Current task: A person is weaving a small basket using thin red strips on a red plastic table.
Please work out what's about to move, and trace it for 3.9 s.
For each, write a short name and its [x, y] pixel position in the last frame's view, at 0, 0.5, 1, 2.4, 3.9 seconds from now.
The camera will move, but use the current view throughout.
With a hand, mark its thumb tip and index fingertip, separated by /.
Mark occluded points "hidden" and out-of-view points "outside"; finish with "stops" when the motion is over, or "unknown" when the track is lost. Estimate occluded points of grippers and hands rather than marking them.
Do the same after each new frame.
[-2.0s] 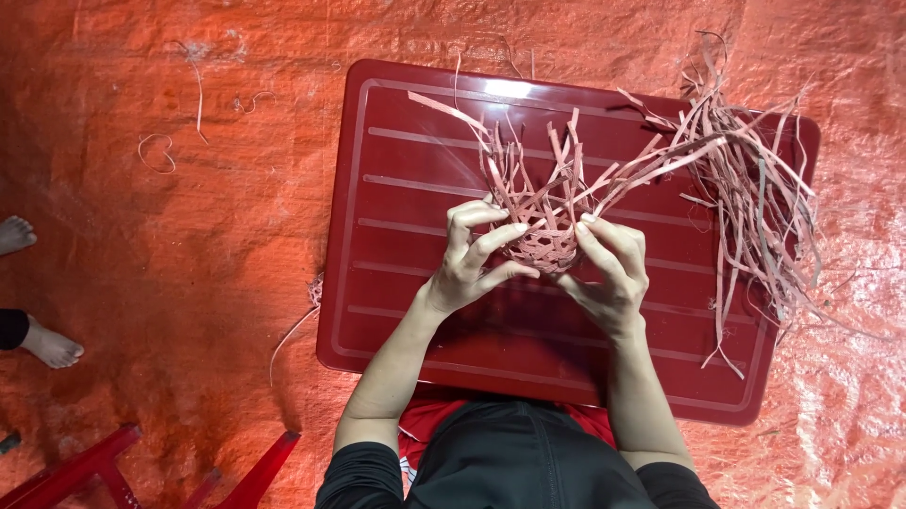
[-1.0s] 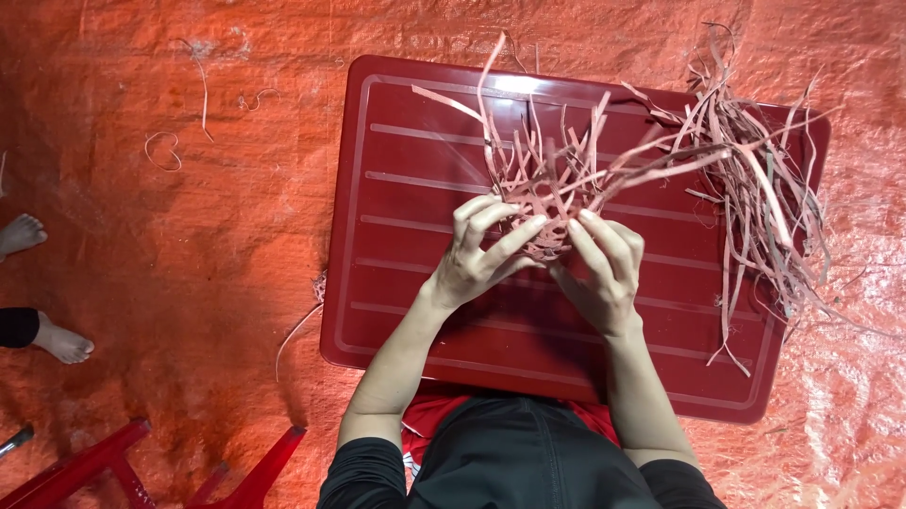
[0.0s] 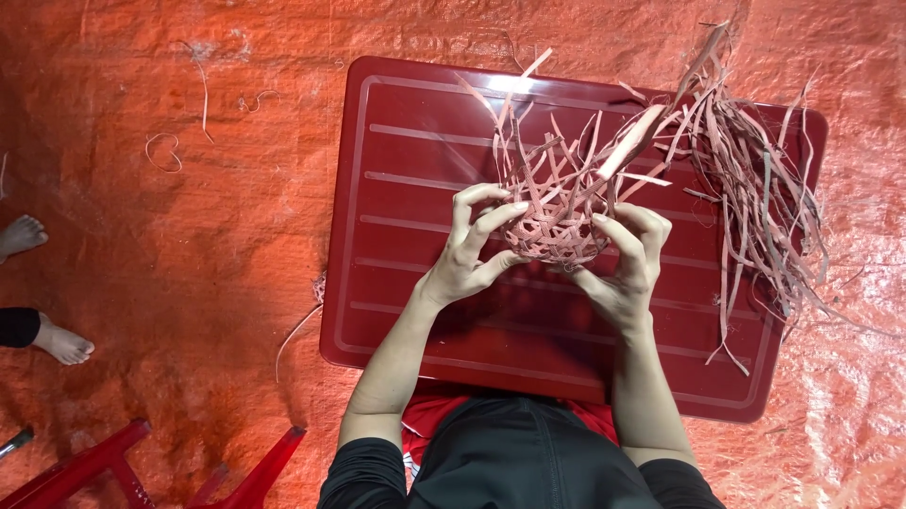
partly woven red strip basket: [556, 223] [555, 211] [542, 209] [550, 201] [555, 213]
left hand: [525, 254]/[523, 205] [525, 234]/[524, 187] [527, 247]/[506, 183] [563, 236]/[570, 213] [553, 244]/[580, 247]
right hand: [566, 248]/[597, 216] [556, 241]/[586, 195] [558, 247]/[601, 192] [591, 215]/[601, 218] [592, 221]/[596, 218]

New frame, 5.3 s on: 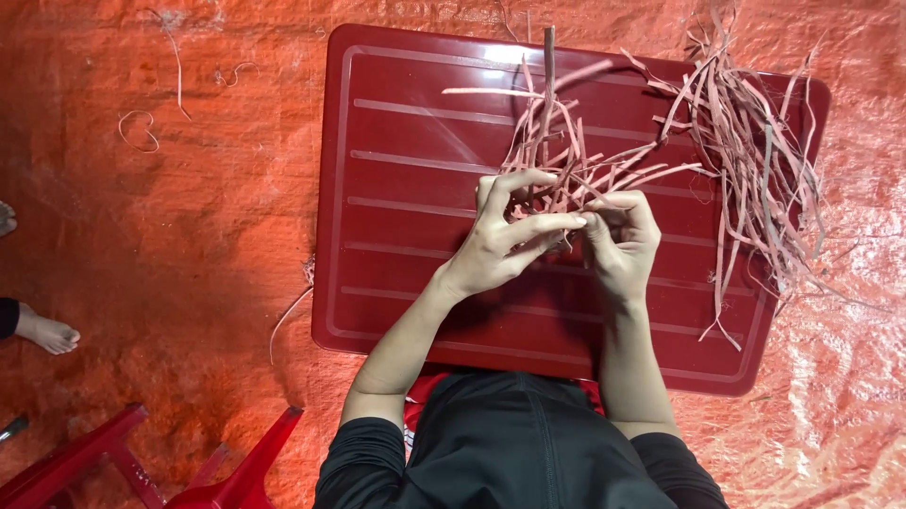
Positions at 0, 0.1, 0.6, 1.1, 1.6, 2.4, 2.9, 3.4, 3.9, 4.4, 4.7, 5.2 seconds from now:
left hand: [565, 235]/[579, 218] [563, 238]/[580, 218] [557, 232]/[574, 212] [554, 224]/[564, 212] [552, 219]/[560, 210] [558, 218]/[568, 199] [550, 260]/[552, 187] [535, 237]/[543, 200] [533, 235]/[543, 200] [532, 236]/[544, 199] [533, 235]/[544, 198] [547, 234]/[546, 195]
right hand: [592, 210]/[601, 203] [597, 209]/[604, 203] [604, 197]/[608, 194] [604, 192]/[611, 190] [608, 188]/[613, 186] [572, 201]/[572, 192] [580, 195]/[585, 185] [620, 216]/[588, 208] [562, 219]/[583, 212] [561, 212]/[583, 216] [562, 209]/[583, 214] [553, 208]/[566, 208]

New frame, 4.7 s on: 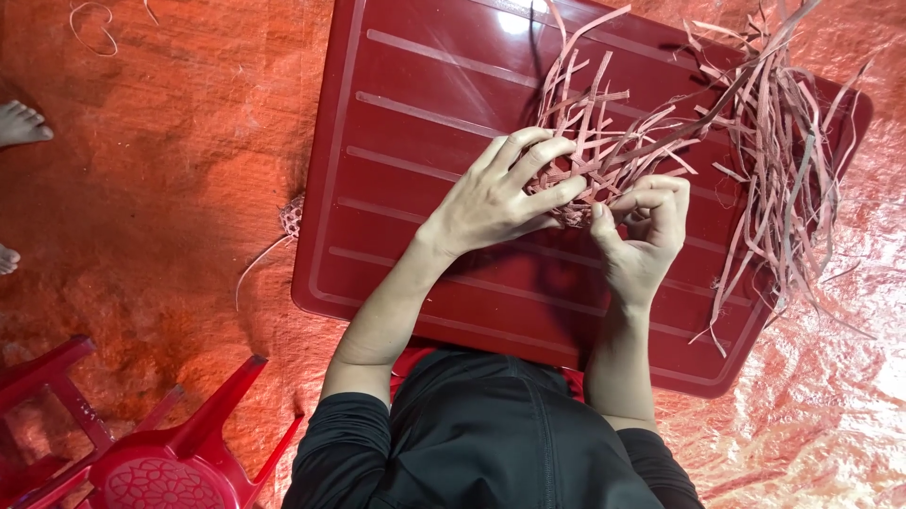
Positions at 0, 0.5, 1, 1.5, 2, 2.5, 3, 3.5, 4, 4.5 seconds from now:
partly woven red strip basket: [582, 180] [586, 176] [581, 174] [578, 172] [579, 167] [587, 165] [618, 170] [607, 169] stops
left hand: [555, 219]/[583, 182] [574, 220]/[586, 179] [577, 216]/[562, 188] [576, 219]/[562, 183] [576, 213]/[572, 179] [578, 209]/[567, 179] [596, 214]/[587, 183] [592, 214]/[577, 187] [597, 219]/[581, 188] [600, 203]/[624, 197]
right hand: [598, 197]/[619, 205] [590, 194]/[604, 196] [582, 197]/[600, 196] [591, 196]/[605, 197] [577, 195]/[585, 190] [602, 192]/[608, 185] [680, 177]/[683, 166] [651, 176]/[643, 174] [617, 186]/[629, 177] [627, 182]/[625, 172]

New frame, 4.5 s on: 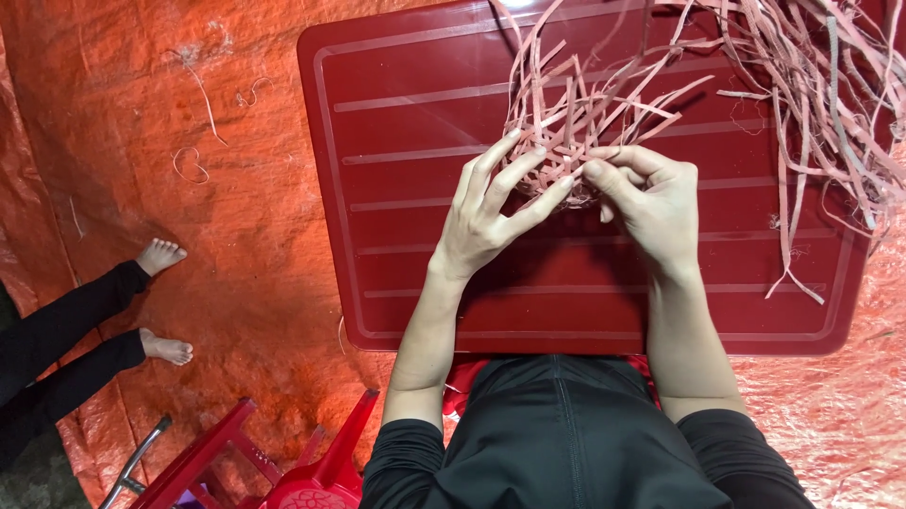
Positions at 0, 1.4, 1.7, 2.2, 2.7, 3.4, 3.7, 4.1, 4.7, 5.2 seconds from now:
partly woven red strip basket: [561, 160] [566, 165] [552, 188] [540, 197] [529, 199] [533, 202] [534, 202] [533, 206] [533, 205] [529, 195]
left hand: [553, 194]/[571, 182] [552, 210]/[563, 197] [532, 216]/[523, 176] [534, 198]/[528, 183] [480, 178]/[493, 159] [499, 180]/[513, 171] [512, 189]/[518, 167] [522, 200]/[532, 172] [515, 202]/[504, 206] [474, 264]/[486, 253]
right hand: [590, 159]/[588, 149] [592, 175]/[596, 177] [585, 195]/[589, 195] [563, 208]/[568, 210] [572, 202]/[576, 203] [563, 209]/[568, 210] [560, 214]/[564, 213] [559, 216]/[563, 216] [557, 219]/[561, 217] [569, 204]/[574, 203]

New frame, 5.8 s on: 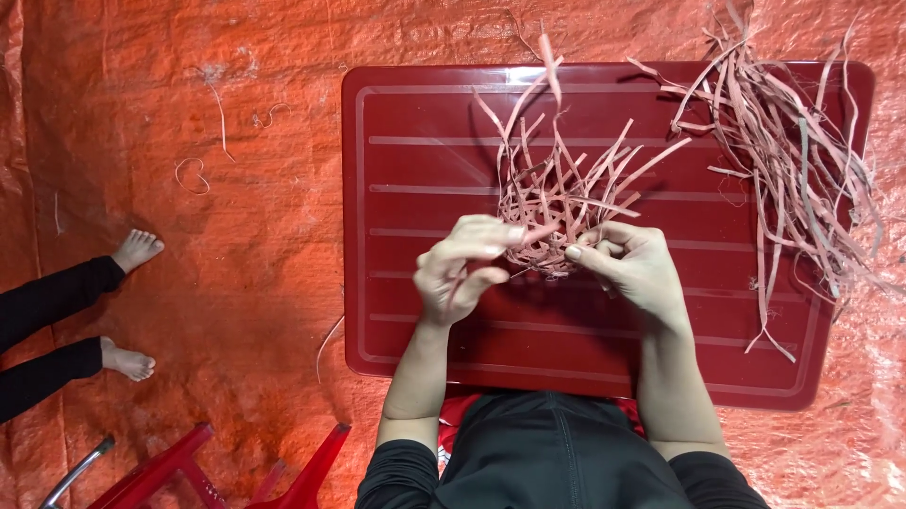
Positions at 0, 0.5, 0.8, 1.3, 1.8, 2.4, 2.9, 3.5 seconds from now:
partly woven red strip basket: [546, 232] [563, 225] [568, 226] [570, 224] [555, 238] [542, 236] [552, 240] [550, 241]
left hand: [509, 278]/[502, 254] [576, 285]/[558, 204] [578, 286]/[580, 218] [566, 254]/[577, 226] [552, 271]/[540, 234] [506, 294]/[479, 275] [551, 247]/[573, 242] [520, 230]/[529, 250]
right hand: [574, 254]/[580, 254] [587, 239]/[592, 243] [590, 238]/[595, 240] [596, 232]/[598, 236] [571, 256]/[578, 258] [570, 254]/[574, 254] [564, 255]/[569, 258] [558, 253]/[589, 271]

